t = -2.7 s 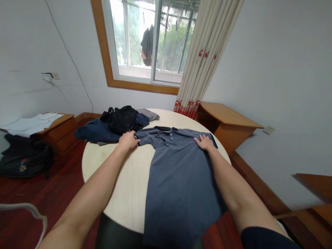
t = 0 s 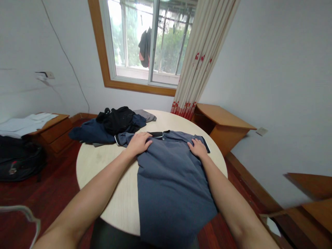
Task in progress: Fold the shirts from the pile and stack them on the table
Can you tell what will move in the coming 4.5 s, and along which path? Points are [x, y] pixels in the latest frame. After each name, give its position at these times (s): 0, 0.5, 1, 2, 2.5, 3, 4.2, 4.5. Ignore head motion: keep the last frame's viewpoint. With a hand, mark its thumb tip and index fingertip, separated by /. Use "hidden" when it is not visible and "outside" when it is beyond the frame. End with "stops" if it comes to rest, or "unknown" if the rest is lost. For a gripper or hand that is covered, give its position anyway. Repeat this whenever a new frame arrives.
blue-gray polo shirt with black collar: [173, 177] [175, 178] [164, 177] [165, 184] stops
left hand: [152, 141]/[153, 137] [150, 156]/[149, 156] [140, 135]/[138, 139] [149, 141]/[146, 144] [147, 142]/[150, 140] [152, 140]/[150, 142] [150, 143]/[148, 139] [148, 146]/[147, 143]
right hand: [188, 142]/[192, 140] [188, 147]/[195, 146] [166, 137]/[167, 132] [171, 138]/[175, 147] [170, 139]/[173, 146] [167, 142]/[169, 146] [173, 139]/[172, 138] [175, 136]/[174, 136]

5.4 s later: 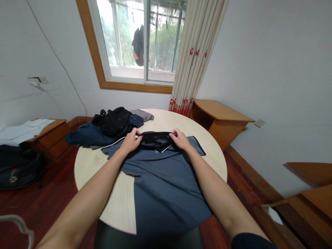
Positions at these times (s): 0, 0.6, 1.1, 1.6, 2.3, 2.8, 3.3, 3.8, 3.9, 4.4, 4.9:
blue-gray polo shirt with black collar: [164, 181] [164, 182] [165, 182] [166, 180] [166, 173] [166, 163] [168, 150] [167, 149] [168, 148] [165, 146] [162, 141]
left hand: [142, 136]/[140, 135] [146, 136]/[146, 137] [146, 139]/[144, 139] [140, 138]/[141, 137] [129, 118]/[125, 121] [134, 101]/[133, 98] [154, 139]/[153, 136] [135, 144]/[138, 142] [137, 148]/[139, 145] [146, 147]/[150, 148] [145, 136]/[145, 134]
right hand: [170, 134]/[172, 136] [171, 129]/[175, 136] [169, 139]/[172, 139] [178, 135]/[177, 134] [186, 125]/[186, 125] [185, 105]/[187, 104] [180, 130]/[184, 126] [191, 142]/[188, 137] [197, 148]/[190, 140] [184, 146]/[183, 141] [182, 147]/[186, 151]

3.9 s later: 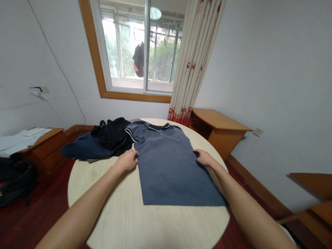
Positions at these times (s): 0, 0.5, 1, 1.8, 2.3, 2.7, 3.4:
blue-gray polo shirt with black collar: [169, 160] [166, 158] [163, 153] [160, 152] [160, 156] [165, 161] [160, 163]
left hand: [137, 161]/[139, 157] [147, 159]/[150, 160] [146, 148]/[146, 145] [123, 147]/[124, 140] [134, 168]/[134, 159] [128, 171]/[132, 165] [137, 204]/[143, 193]
right hand: [199, 160]/[191, 151] [186, 157]/[184, 151] [184, 160]/[188, 163] [189, 163]/[188, 158] [191, 168]/[188, 164] [217, 177]/[213, 171] [174, 155]/[175, 150]

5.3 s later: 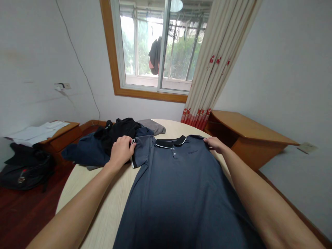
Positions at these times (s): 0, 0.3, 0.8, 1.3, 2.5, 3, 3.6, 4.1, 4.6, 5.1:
blue-gray polo shirt with black collar: [177, 190] [177, 188] [177, 194] [179, 196] [181, 200] [179, 207] [183, 214] [179, 193] [179, 188] [179, 193]
left hand: [135, 143]/[132, 145] [125, 135]/[123, 136] [134, 139]/[135, 137] [161, 169]/[158, 155] [164, 171]/[161, 155] [164, 179]/[160, 159] [166, 161]/[162, 155] [167, 148]/[162, 142] [163, 144]/[158, 137] [176, 152]/[169, 143]
right hand: [201, 139]/[203, 142] [203, 137]/[206, 139] [205, 149]/[205, 150] [195, 143]/[192, 140] [226, 152]/[228, 148] [192, 156]/[193, 150] [191, 152]/[188, 148] [186, 147]/[187, 141] [192, 143]/[197, 140] [180, 147]/[185, 142]

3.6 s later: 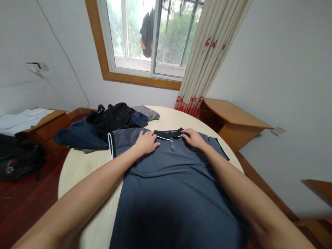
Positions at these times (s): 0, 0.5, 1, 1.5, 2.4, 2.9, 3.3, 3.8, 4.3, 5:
blue-gray polo shirt with black collar: [174, 183] [171, 169] [172, 166] [171, 169] [171, 154] [171, 157] [172, 161] [173, 160] [173, 160] [178, 165]
left hand: [160, 143]/[156, 138] [161, 132]/[156, 127] [157, 129]/[152, 122] [169, 135]/[163, 128] [168, 125]/[163, 119] [160, 125]/[155, 119] [152, 127]/[145, 121] [163, 145]/[161, 137] [147, 154]/[147, 144] [130, 208]/[134, 205]
right hand: [183, 135]/[180, 132] [178, 131]/[180, 126] [184, 127]/[189, 125] [173, 131]/[178, 126] unknown

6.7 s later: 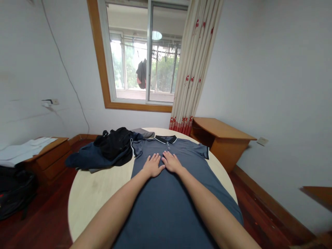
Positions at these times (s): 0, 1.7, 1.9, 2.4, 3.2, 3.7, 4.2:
right hand: [162, 159]/[162, 153] [170, 155]/[170, 152] [170, 155]/[170, 152] [171, 156]/[171, 152] [175, 162]/[175, 158] stops

